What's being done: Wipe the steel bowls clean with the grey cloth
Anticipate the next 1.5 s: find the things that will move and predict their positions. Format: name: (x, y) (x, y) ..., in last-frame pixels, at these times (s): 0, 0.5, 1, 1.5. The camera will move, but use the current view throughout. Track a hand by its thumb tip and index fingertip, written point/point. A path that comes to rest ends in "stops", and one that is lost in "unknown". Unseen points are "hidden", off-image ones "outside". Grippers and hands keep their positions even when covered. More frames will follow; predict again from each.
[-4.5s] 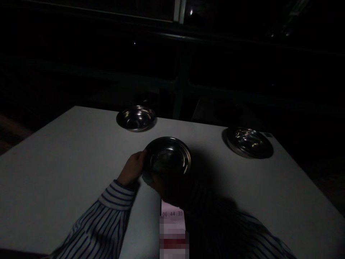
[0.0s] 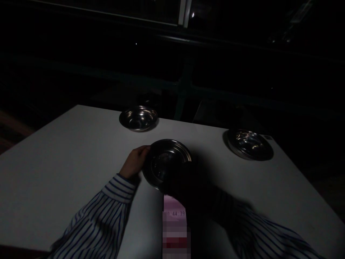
left hand: (151, 146)/(154, 148) (148, 160)/(150, 158) (149, 157)/(151, 153) (146, 154)/(148, 151)

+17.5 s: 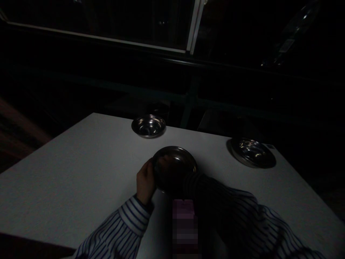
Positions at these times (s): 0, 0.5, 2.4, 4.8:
grey cloth: (160, 165) (158, 167) (155, 165) (168, 154)
right hand: (159, 174)/(159, 165) (156, 172)/(156, 166) (155, 161)/(154, 157) (174, 152)/(169, 146)

